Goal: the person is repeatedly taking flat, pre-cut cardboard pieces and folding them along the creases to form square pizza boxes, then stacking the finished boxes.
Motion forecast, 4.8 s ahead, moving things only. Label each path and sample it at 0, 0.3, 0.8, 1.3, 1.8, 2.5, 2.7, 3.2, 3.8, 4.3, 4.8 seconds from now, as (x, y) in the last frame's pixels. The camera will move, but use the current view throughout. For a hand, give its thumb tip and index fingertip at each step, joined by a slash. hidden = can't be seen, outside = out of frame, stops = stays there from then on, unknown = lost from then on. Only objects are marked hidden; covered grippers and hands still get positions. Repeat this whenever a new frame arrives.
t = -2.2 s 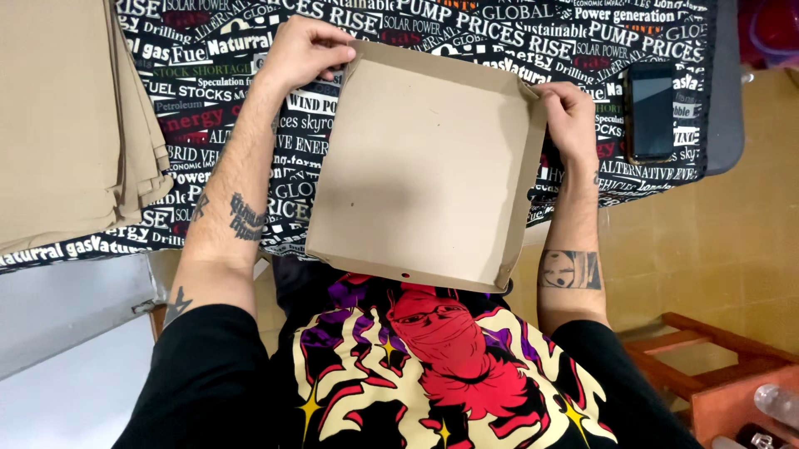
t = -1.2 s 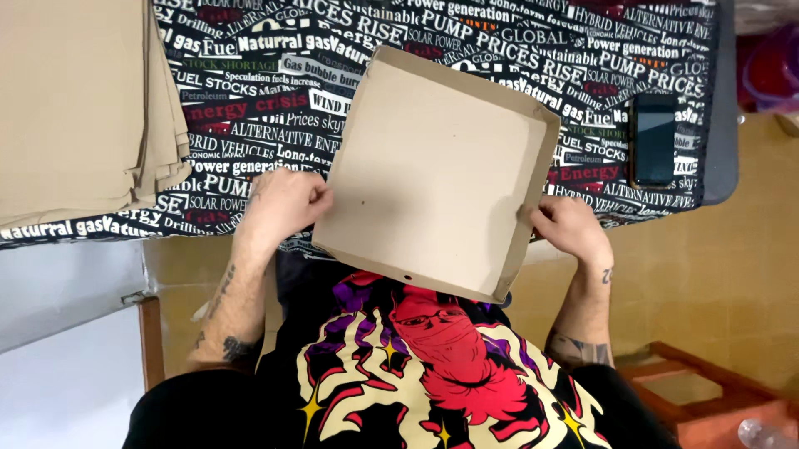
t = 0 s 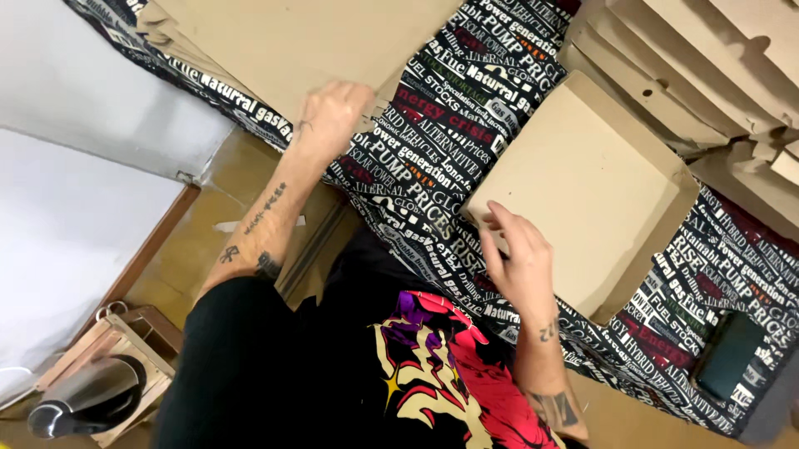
brown cardboard pizza box lid: (312, 37) (365, 76) (359, 65) (374, 67) (443, 63) outside outside outside (678, 238) (613, 223) (613, 227)
left hand: (360, 110)/(364, 104) (376, 181)/(373, 179) (315, 175)/(312, 175) (343, 181)/(334, 153) (372, 193)/(368, 188) (594, 316)/(588, 313) (567, 321)/(600, 286) (479, 223)/(482, 217) (499, 247)/(500, 242) (479, 257)/(499, 197) (495, 277)/(520, 216)
right hand: (484, 230)/(488, 207) (398, 178)/(400, 151) (381, 163)/(397, 160) (377, 171)/(389, 158) (494, 217)/(545, 177) (700, 402)/(712, 368) (718, 419)/(732, 393) (771, 443)/outside (570, 293)/(617, 282) (520, 286)/(536, 252) (634, 328)/(656, 334)

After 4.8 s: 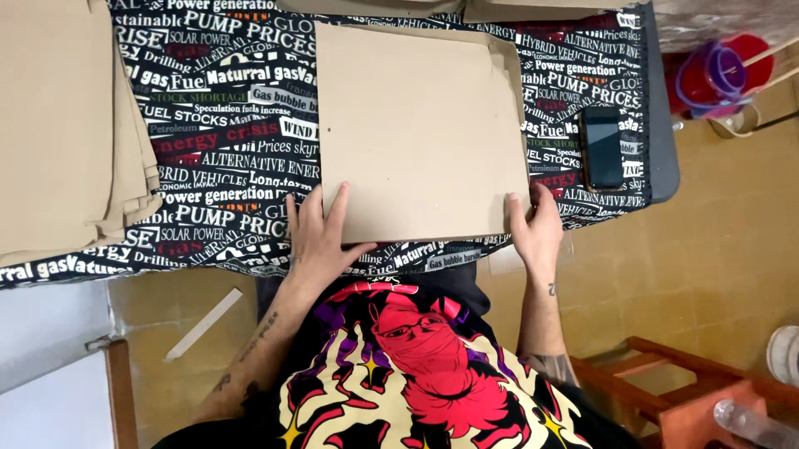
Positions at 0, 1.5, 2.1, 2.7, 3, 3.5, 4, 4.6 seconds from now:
brown cardboard pizza box lid: (422, 135) (434, 115) (397, 175) (367, 198) stops
left hand: (375, 245)/(345, 183) (389, 222)/(355, 149) (293, 127)/(251, 80) (222, 122)/(228, 121) (223, 126)/(236, 134) (220, 128)/(232, 137) (215, 129)/(227, 136) (221, 130)/(233, 137)
right hand: (512, 196)/(535, 185) (517, 170)/(527, 150) (505, 214)/(513, 189) (498, 268)/(491, 207) (490, 253)/(490, 206) (499, 257)/(493, 212) (486, 248)/(495, 215) (512, 251)/(499, 225)

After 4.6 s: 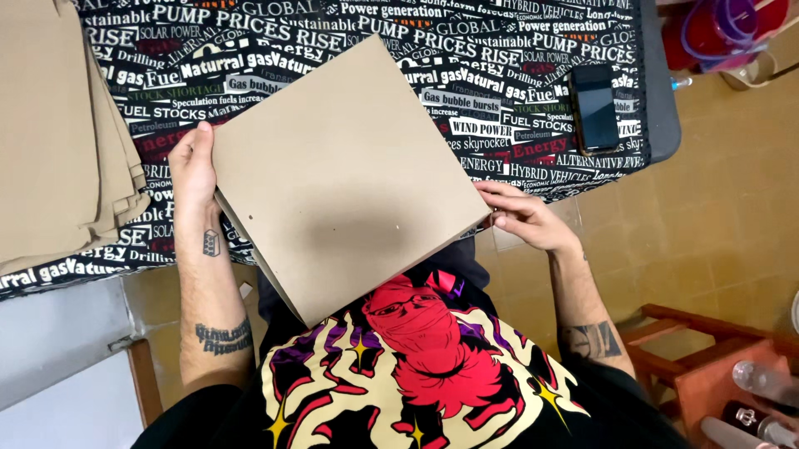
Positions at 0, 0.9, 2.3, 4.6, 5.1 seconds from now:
brown cardboard pizza box lid: (350, 178) (342, 161) (346, 147) hidden hidden
left hand: (200, 125)/(214, 131) (191, 101)/(198, 111) (398, 237)/(411, 215) outside (146, 120)/(119, 108)
right hand: (497, 219)/(482, 194) (477, 199)/(486, 180) (455, 187)/(461, 159) outside unknown

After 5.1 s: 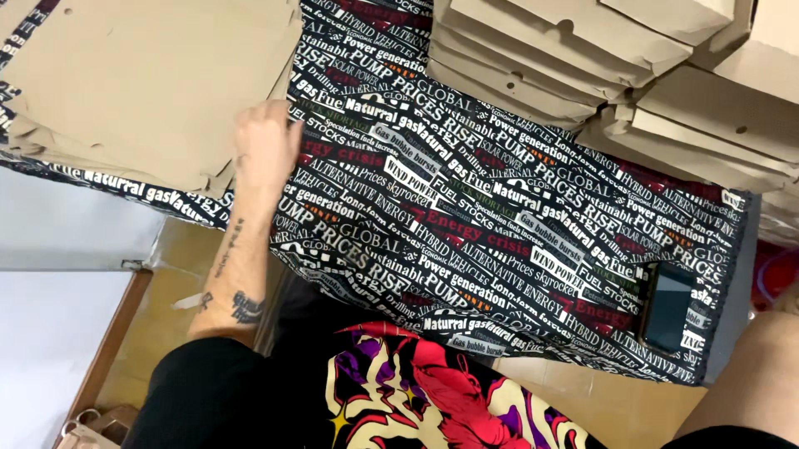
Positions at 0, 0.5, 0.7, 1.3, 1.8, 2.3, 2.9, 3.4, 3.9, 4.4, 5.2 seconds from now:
brown cardboard pizza box half with finger hole: (144, 81) (155, 69) (185, 100) (485, 245) (512, 219) (516, 215) (504, 230) (466, 258) (462, 256) (459, 255) (539, 236)
left hand: (305, 127)/(294, 111) (233, 130)/(231, 139) (269, 169)/(266, 175) (404, 318)/(410, 308) (387, 277)/(389, 269) (411, 272)/(408, 270) (384, 279)/(381, 278) (338, 292)/(342, 290) (331, 289)/(333, 287) (332, 289)/(334, 286) (436, 289)/(435, 280)

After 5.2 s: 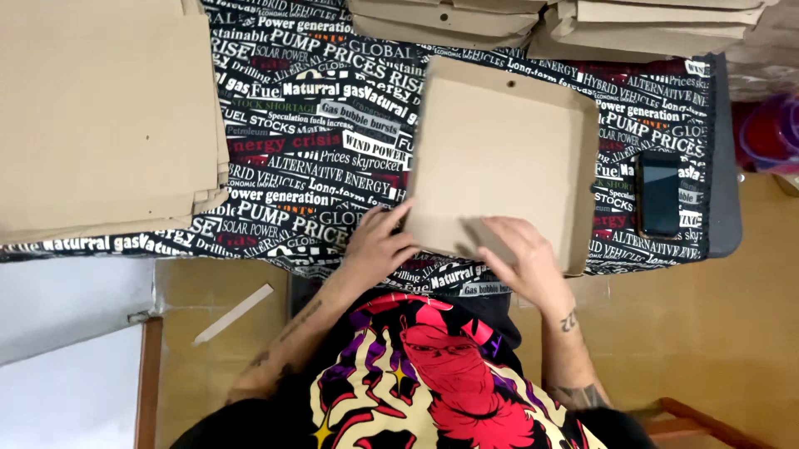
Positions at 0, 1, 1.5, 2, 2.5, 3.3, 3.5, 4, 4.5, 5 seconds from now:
brown cardboard pizza box half with finger hole: (502, 165) (534, 174) stops
brown cardboard pizza box half: (100, 112) (45, 137) (197, 180) (243, 178) (250, 169) (299, 149) (302, 153) (299, 157) (291, 153) (303, 151)
left hand: (421, 250)/(417, 241) (200, 174)/(202, 173) (344, 205)/(357, 187) (260, 186)/(248, 167) (168, 200)/(163, 201) (279, 243)/(283, 253) (199, 236)/(190, 214) (173, 229)/(173, 206) (191, 220)/(193, 215) (214, 215)/(216, 212)
right hand: (482, 250)/(484, 218) (455, 271)/(455, 262) (395, 262)/(390, 231) (383, 257)/(381, 226) (395, 228)/(372, 209) (356, 273)/(345, 266) (373, 268)/(360, 264) (376, 264)/(364, 263) (376, 253)/(363, 253) (374, 251)/(361, 251)

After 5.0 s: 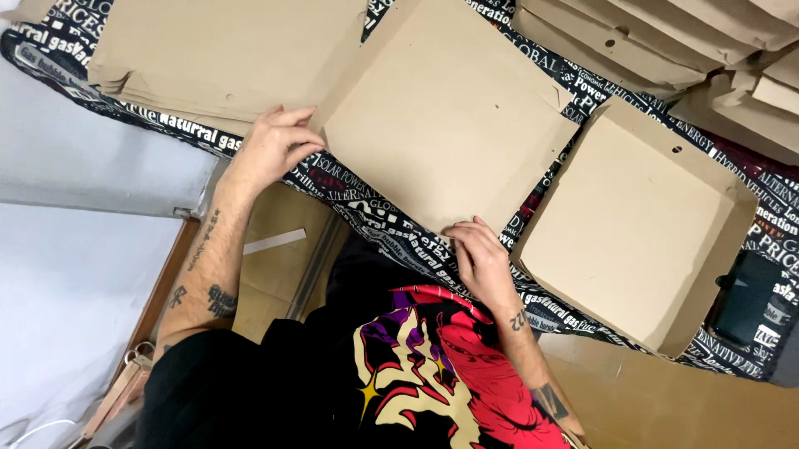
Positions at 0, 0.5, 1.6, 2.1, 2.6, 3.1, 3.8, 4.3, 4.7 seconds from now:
brown cardboard pizza box half with finger hole: (637, 227) (637, 227) (725, 250) (773, 262) (628, 191) (600, 191) (602, 194) (594, 188) (588, 188)
brown cardboard pizza box half: (443, 118) (443, 122) (507, 138) (545, 173) (503, 150) hidden hidden hidden hidden
left hand: (322, 146)/(325, 143) (322, 157)/(324, 150) (378, 193)/(381, 195) (428, 232)/(425, 231) (462, 235)/(468, 203) (461, 238)/(468, 182) (571, 62)/(551, 60) (601, 87)/(543, 84) (573, 94)/(556, 76)
right hand: (455, 239)/(444, 233) (493, 287)/(487, 280) (647, 358)/(678, 344) (656, 318)/(708, 335) (542, 264)/(577, 242) (515, 261)/(517, 228) (575, 288)/(633, 274) (566, 294)/(619, 274) (562, 295)/(613, 274)

